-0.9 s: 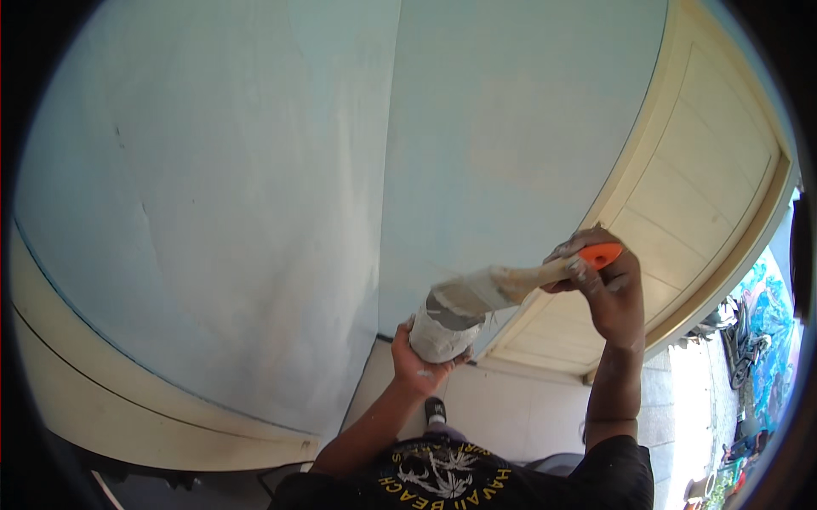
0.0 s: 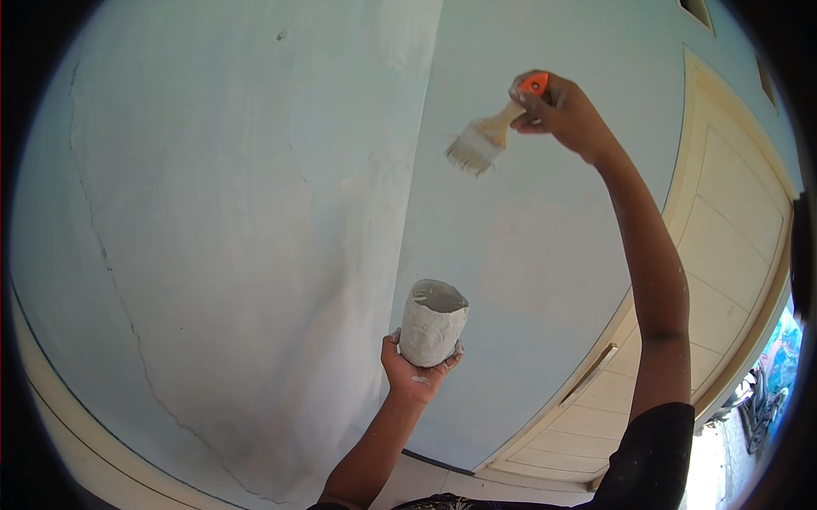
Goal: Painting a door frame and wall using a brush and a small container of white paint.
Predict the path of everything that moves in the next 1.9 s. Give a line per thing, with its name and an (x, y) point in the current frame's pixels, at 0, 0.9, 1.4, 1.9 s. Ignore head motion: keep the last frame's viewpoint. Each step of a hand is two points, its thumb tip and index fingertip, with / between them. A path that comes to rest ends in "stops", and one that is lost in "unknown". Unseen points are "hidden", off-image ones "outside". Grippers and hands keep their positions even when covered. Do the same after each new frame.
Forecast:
wooden paintbrush with orange handle tip: (494, 127) (497, 37) (560, 42) (558, 46)
small white paint container: (433, 324) (419, 337) (425, 333) (412, 337)
left hand: (401, 333)/(433, 315) (388, 345)/(418, 325) (395, 338)/(427, 323) (384, 342)/(417, 328)
right hand: (518, 92)/(516, 96) (489, 12)/(495, 11) (560, 17)/(567, 19) (564, 28)/(569, 30)

